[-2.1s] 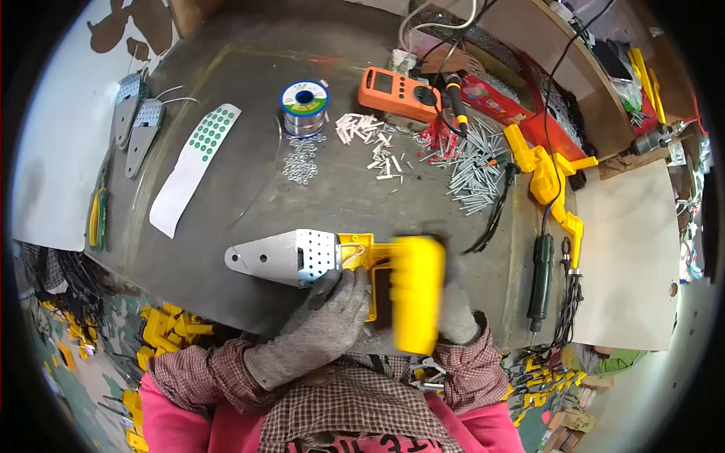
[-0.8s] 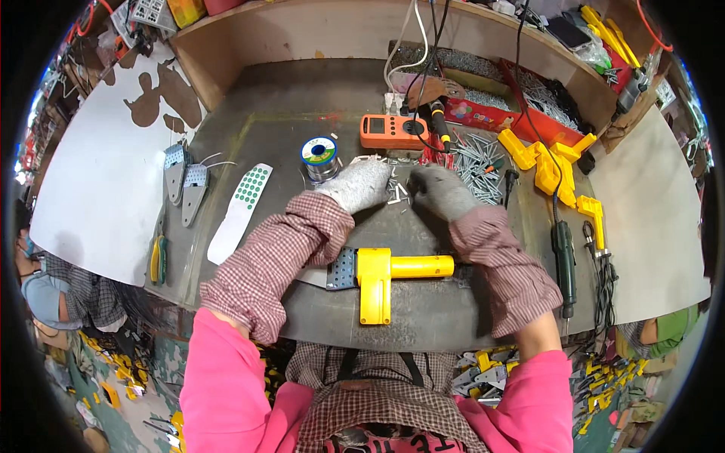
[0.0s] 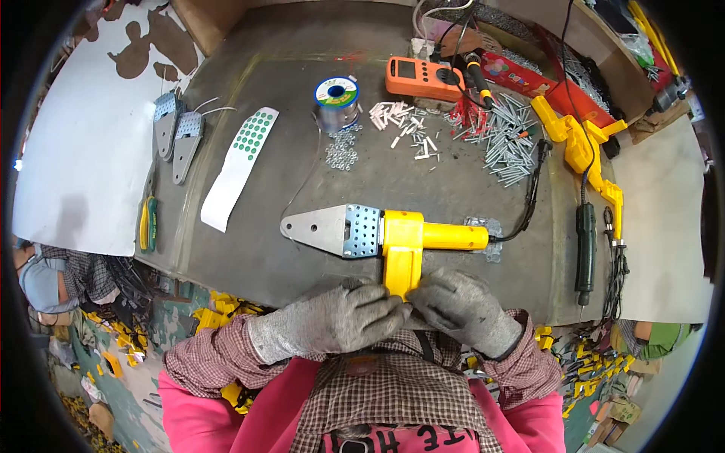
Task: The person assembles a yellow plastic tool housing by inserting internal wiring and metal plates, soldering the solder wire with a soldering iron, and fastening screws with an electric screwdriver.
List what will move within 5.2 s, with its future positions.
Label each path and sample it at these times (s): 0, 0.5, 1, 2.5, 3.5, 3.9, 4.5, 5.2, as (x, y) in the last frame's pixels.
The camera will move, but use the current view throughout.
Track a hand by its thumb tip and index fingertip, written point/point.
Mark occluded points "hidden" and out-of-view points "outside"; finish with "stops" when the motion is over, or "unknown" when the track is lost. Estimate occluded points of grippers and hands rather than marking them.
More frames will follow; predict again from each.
yellow housing cover: (410, 239) (402, 236) (399, 265) (403, 244) (406, 242) (406, 242) (397, 267) (436, 239)
yellow tool body with metal heating plate: (362, 231) hidden hidden (351, 252) (343, 240) (343, 240) (331, 235) (316, 229)
dark green electric screwdriver: (586, 249) (586, 249) (586, 249) (586, 249) (586, 249) (586, 249) (586, 249) (612, 248)
left hand: (371, 329)/(403, 308) (430, 165)/(426, 157) (469, 227)/(479, 213) (393, 225)/(407, 205) (444, 153)/(441, 132) (423, 218)/(447, 201) (417, 236)/(450, 215) (419, 258)/(438, 218)
right hand: (424, 308)/(417, 298) (438, 131)/(430, 127) (468, 257)/(470, 247) (464, 252)/(471, 242) (521, 170)/(519, 161) (511, 286)/(507, 270) (427, 270)/(423, 253) (614, 242)/(615, 226)

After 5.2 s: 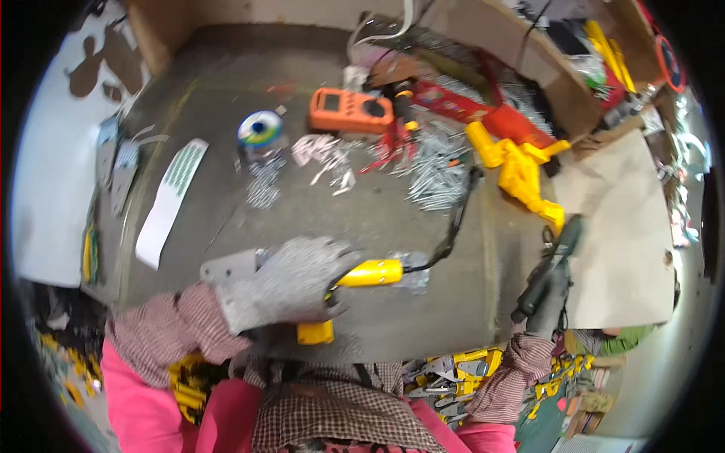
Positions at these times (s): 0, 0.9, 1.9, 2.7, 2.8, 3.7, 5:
yellow housing cover: (353, 276) (322, 331) (321, 340) (359, 312) (359, 314) (343, 331) (329, 299)
yellow tool body with metal heating plate: (240, 267) (271, 265) (270, 275) (297, 253) (296, 253) (290, 264) (304, 283)
dark green electric screwdriver: (551, 267) (492, 281) (496, 262) (318, 394) (321, 391) (418, 389) (421, 240)
left hand: (338, 295)/(356, 255) (358, 297)/(372, 258) (357, 295)/(377, 258) (379, 283)/(371, 268) (382, 284)/(374, 270) (369, 288)/(376, 259) (326, 301)/(329, 257)
right hand: (551, 262)/(553, 245) (497, 328)/(458, 248) (498, 315)/(449, 247) (325, 394)/(293, 374) (329, 398)/(294, 375) (362, 375)/(350, 365) (395, 275)/(345, 241)

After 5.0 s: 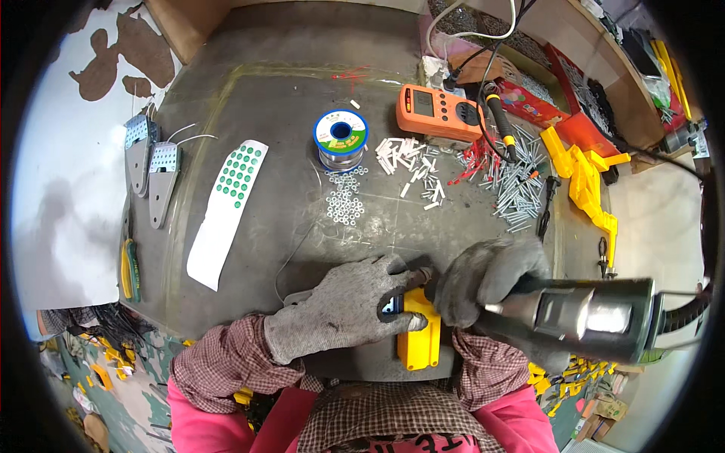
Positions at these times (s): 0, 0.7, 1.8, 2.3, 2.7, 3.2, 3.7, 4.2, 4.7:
yellow housing cover: (420, 323) (424, 312) (424, 312) (424, 312) (419, 311) (418, 309) stops
yellow tool body with metal heating plate: (392, 305) (379, 308) (379, 308) (379, 308) (389, 309) (382, 318) stops
dark green electric screwdriver: (566, 317) (543, 253) (536, 282) (535, 280) (531, 278) (531, 278) (528, 276) (533, 298) (528, 306)
left hand: (419, 327)/(418, 276) (399, 287)/(400, 245) (358, 253)/(357, 243) (366, 305)/(360, 297) (377, 307)/(369, 297) (370, 311)/(377, 293) (370, 300)/(376, 281) (350, 195)/(347, 187) (367, 326)/(359, 318)
right hand: (528, 338)/(486, 303) (504, 292)/(503, 234) (580, 277)/(569, 258) (584, 275)/(572, 251) (581, 274)/(568, 251) (581, 272)/(569, 255) (585, 275)/(573, 249) (582, 296)/(573, 269) (585, 304)/(575, 283)

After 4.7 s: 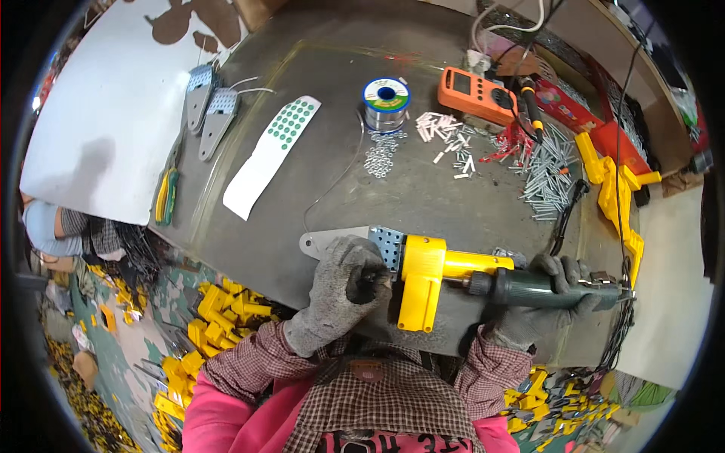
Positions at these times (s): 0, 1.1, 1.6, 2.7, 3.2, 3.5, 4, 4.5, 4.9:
yellow housing cover: (428, 267) (429, 269) (431, 271) (428, 269) (428, 269) (428, 269) (420, 273) (432, 306) (413, 283)
yellow tool body with metal heating plate: (384, 246) (382, 239) (382, 240) (385, 249) (385, 249) (385, 249) (386, 250) (397, 307) (362, 300)
dark green electric screwdriver: (542, 290) (537, 286) (540, 288) (538, 287) (536, 290) (544, 291) (555, 294) (595, 286) (601, 313)
black power cord: (566, 217) (566, 217) (566, 217) (566, 217) (566, 217) (566, 217) (566, 217) (566, 217) (558, 245)
left hand: (381, 282)/(375, 269) (379, 282)/(388, 266) (381, 284)/(391, 267) (365, 269)/(378, 250) (381, 285)/(376, 274) (384, 288)/(386, 275) (381, 290)/(380, 274) (372, 325)/(389, 281) (345, 299)/(350, 281)
right hand: (600, 297)/(590, 271) (595, 298)/(585, 272) (595, 298)/(585, 275) (588, 292)/(580, 270) (590, 297)/(581, 278) (594, 301)/(584, 281) (577, 314)/(557, 284) (583, 294)/(601, 278) (577, 159)/(589, 156)

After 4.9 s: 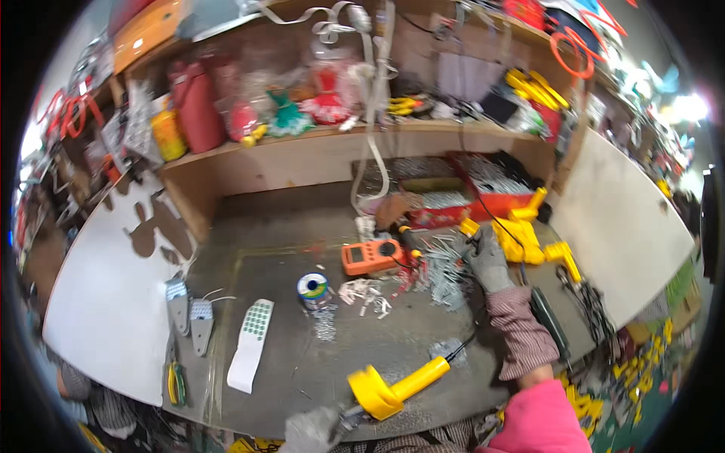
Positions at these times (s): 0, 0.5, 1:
yellow housing cover: (383, 395) (361, 366) (361, 366)
yellow tool body with metal heating plate: (351, 419) (338, 396) (338, 396)
white sheet of green stickers: (249, 345) (251, 345) (248, 329)
black power cord: (478, 311) (409, 277) (405, 290)
left hand: (342, 427)/(339, 412) (254, 344)/(232, 316) (252, 333)/(250, 325)
right hand: (460, 246)/(467, 237) (385, 245)/(383, 237) (381, 243)/(378, 232)

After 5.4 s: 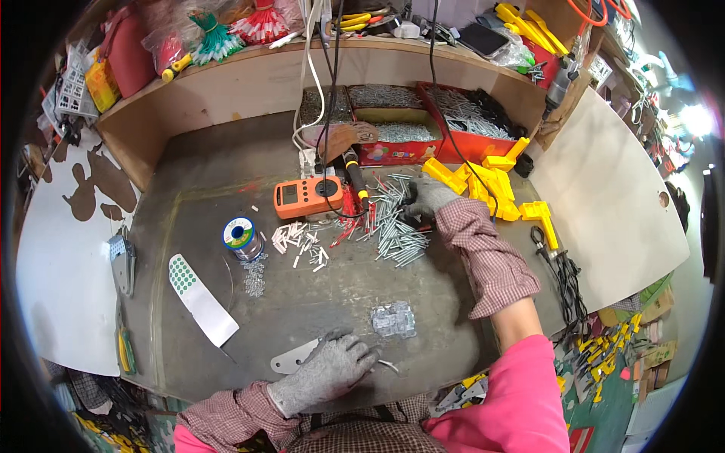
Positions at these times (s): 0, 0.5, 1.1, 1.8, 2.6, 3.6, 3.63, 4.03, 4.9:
metal heating plate with white wires: (302, 358) (299, 354) (298, 360) (302, 366) (328, 362) (328, 362) (328, 362) (328, 362) hidden
yellow housing half: (540, 216) (540, 216) (540, 216) (533, 210) (380, 354) (384, 359) (380, 363) (375, 366) (364, 360)
left hand: (368, 369)/(377, 353) (375, 344)/(372, 333) (351, 389)/(355, 359) (358, 382)/(352, 346) (360, 335)/(360, 300) (394, 328)/(400, 313) (392, 335)/(399, 320) (388, 344)/(391, 325) (356, 369)/(369, 332)
right hand: (407, 215)/(414, 198) (423, 251)/(421, 240) (438, 312)/(432, 297) (537, 212)/(543, 204) (425, 271)/(424, 259) (419, 359)/(414, 353) (412, 365)/(405, 359) (400, 389)/(383, 371) (390, 371)/(379, 360)

